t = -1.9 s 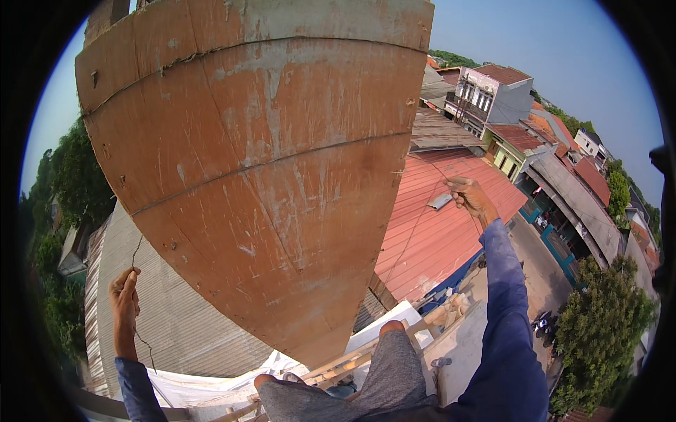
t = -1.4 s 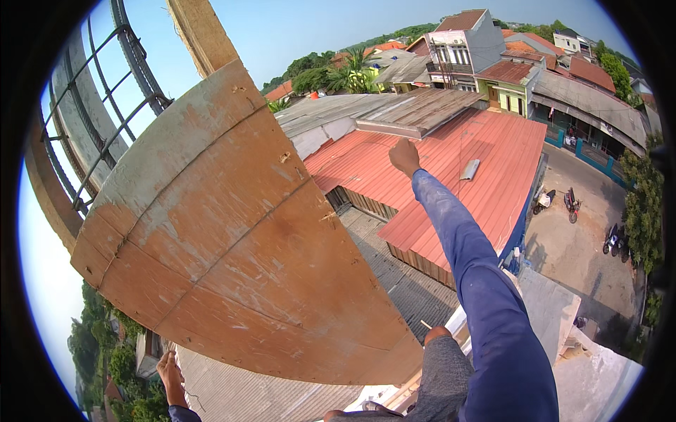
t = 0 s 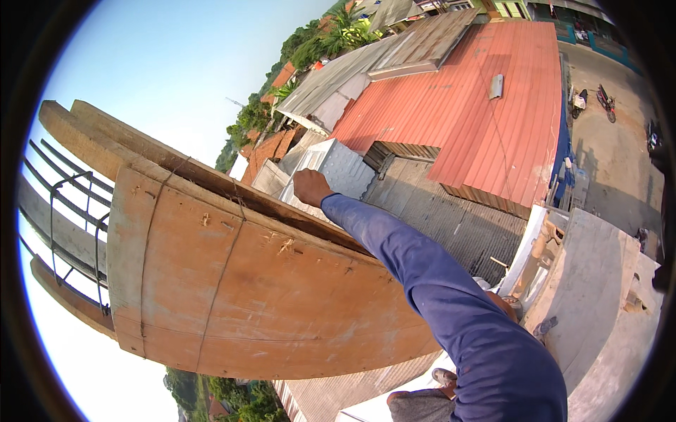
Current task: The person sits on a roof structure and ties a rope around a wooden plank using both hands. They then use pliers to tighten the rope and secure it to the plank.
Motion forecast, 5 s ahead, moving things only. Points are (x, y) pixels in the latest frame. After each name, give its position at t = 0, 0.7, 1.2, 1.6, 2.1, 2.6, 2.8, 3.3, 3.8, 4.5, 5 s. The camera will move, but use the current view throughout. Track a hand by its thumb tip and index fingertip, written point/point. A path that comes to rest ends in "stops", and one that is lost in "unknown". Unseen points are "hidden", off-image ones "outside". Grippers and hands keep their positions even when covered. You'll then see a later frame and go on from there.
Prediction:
thin metal tie wire: (283, 188) outside (295, 387) (292, 328) (290, 169) (281, 165) outside (244, 391) (246, 376) (233, 362) (225, 391)
left hand: (219, 390)/(224, 389) outside (332, 405)/(339, 382) (308, 292)/(313, 281) outside outside outside outside outside/(264, 419) (243, 411)/(241, 405) outside
right hand: (299, 184)/(301, 183) (315, 194)/(316, 193) (315, 198)/(322, 206) (320, 202)/(325, 201) (326, 154)/(338, 143) (319, 126)/(322, 124) (314, 126)/(333, 121) (348, 102)/(352, 92) (336, 98)/(342, 90) (369, 71)/(375, 59) (339, 86)/(360, 76)

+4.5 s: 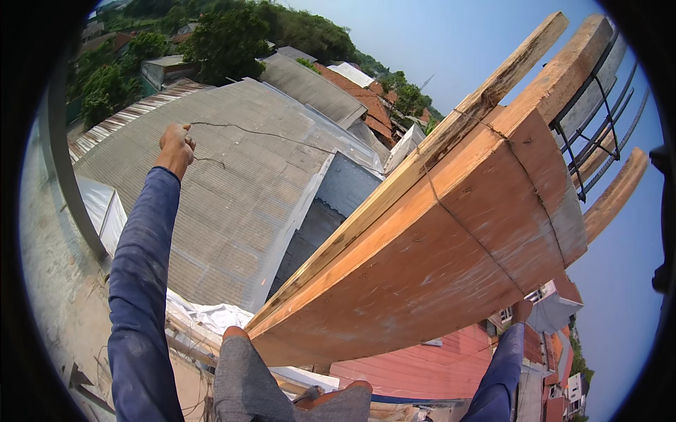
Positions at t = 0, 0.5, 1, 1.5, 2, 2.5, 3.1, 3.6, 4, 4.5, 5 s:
thin metal tie wire: (280, 136) (277, 148) (335, 263) (413, 306) (454, 287) (459, 293) (478, 297) (498, 301) (494, 304) (345, 282) (236, 188)
left hand: (177, 129)/(188, 125) (131, 143)/(146, 142) (288, 402)/(315, 403) (476, 364)/(478, 370) (469, 290)/(474, 296) (465, 289)/(471, 295) (478, 328)/(472, 316) (486, 307)/(494, 309) (522, 339)/(521, 335) unknown
right hand: (514, 296)/(518, 299) (523, 296)/(523, 306) (498, 313)/(491, 321) (476, 310)/(478, 317) (476, 316)/(474, 332) (497, 311)/(488, 307) (504, 310)/(491, 315) (501, 312)/(492, 315) (494, 315)/(487, 310) (505, 312)/(503, 313) (513, 318)/(510, 314)

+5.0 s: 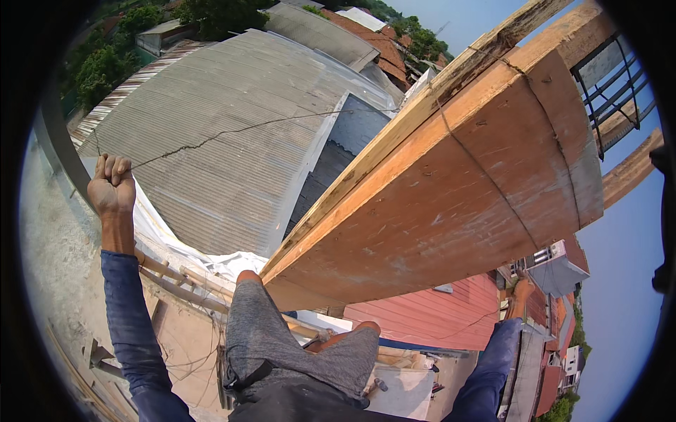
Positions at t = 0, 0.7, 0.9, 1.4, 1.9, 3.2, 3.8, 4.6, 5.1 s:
thin metal tie wire: (238, 130) (258, 103) (260, 97) (259, 85) (276, 68) (420, 268) (422, 278) (480, 246) (500, 249)
left hand: (100, 156)/(104, 156) (123, 119)/(124, 128) (126, 112)/(128, 116) (129, 85)/(130, 85) (150, 60)/(148, 60) (426, 400)/(451, 401) (393, 417)/(436, 410) (484, 255)/(488, 252) (484, 259)/(490, 248)
right hand: (522, 272)/(520, 267) (528, 274)/(525, 268) (530, 276)/(527, 269) (526, 279)/(522, 280) (524, 275)/(520, 277) (480, 259)/(481, 264) (482, 259)/(483, 264) (488, 263)/(480, 265) (489, 265)/(490, 261)

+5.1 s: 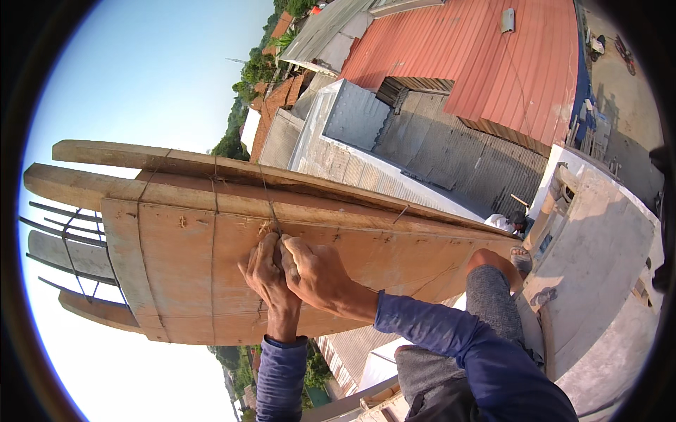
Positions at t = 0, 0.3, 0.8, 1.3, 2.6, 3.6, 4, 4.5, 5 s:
thin metal tie wire: (271, 216) (292, 213) (295, 271) (291, 183) (355, 137) (362, 106) (350, 172) (344, 201) (351, 180)
left hand: (288, 246)/(275, 235) (290, 243)/(281, 232) (294, 250)/(282, 229) (280, 236)/(274, 226) (251, 331)/(250, 322) (252, 326)/(249, 323) (252, 332)/(251, 325) (257, 337)/(251, 331) (262, 329)/(257, 332)
right hand: (283, 257)/(284, 244) (295, 249)/(293, 238) (311, 233)/(298, 228) (308, 231)/(310, 216) (299, 155)/(316, 157) (306, 141)/(317, 141) (295, 176)/(308, 173) (295, 180)/(307, 180) (302, 166)/(315, 166)

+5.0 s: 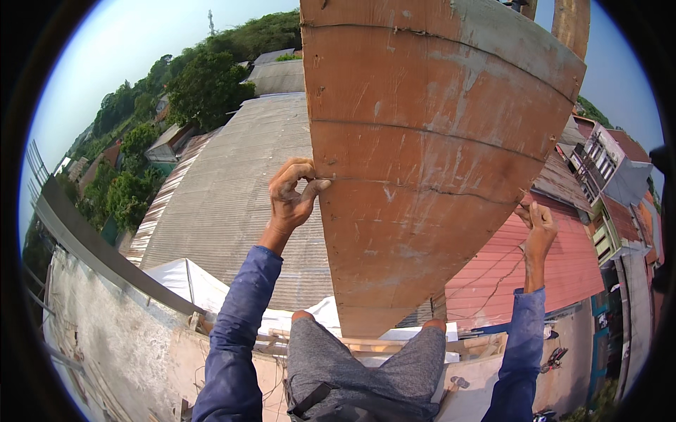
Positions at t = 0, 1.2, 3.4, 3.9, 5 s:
thin metal tie wire: (428, 189) (359, 173) (508, 308) stops
steel pincer pliers: hidden hidden (291, 391) (291, 391) (292, 415)
wooden-handled hammer: (454, 391) hidden (447, 404) (479, 408) hidden
left hand: (328, 183)/(315, 177) (497, 203)/(506, 196) unknown
right hand: (536, 203)/(527, 205) (513, 208)/(518, 207) (448, 406)/(454, 403) (482, 401)/(486, 403) (420, 340)/(422, 340)

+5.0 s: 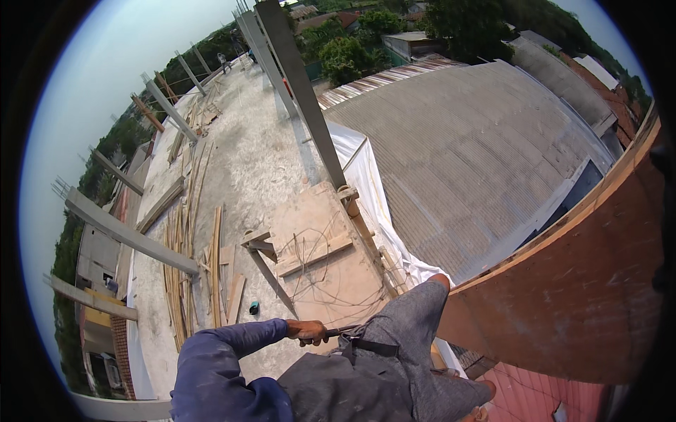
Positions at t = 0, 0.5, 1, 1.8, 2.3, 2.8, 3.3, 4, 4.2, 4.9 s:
thin metal tie wire: outside outside outside hidden hidden (636, 355) (636, 355) hidden (635, 355) (629, 339)
steel pincer pliers: (338, 332) (350, 329) (503, 416) hidden hidden hidden hidden hidden (611, 398) (597, 393)
left hand: (321, 341)/(324, 344) (319, 329)/(312, 329) (458, 413)/(454, 406) (630, 356)/(618, 366) (630, 357)/(621, 368) (631, 360)/(621, 371) (633, 356)/(623, 363) (631, 357)/(621, 363) (633, 356)/(625, 358) unknown
right hand: (473, 387)/(471, 388) (439, 382)/(433, 382) (495, 411)/(503, 393) unknown

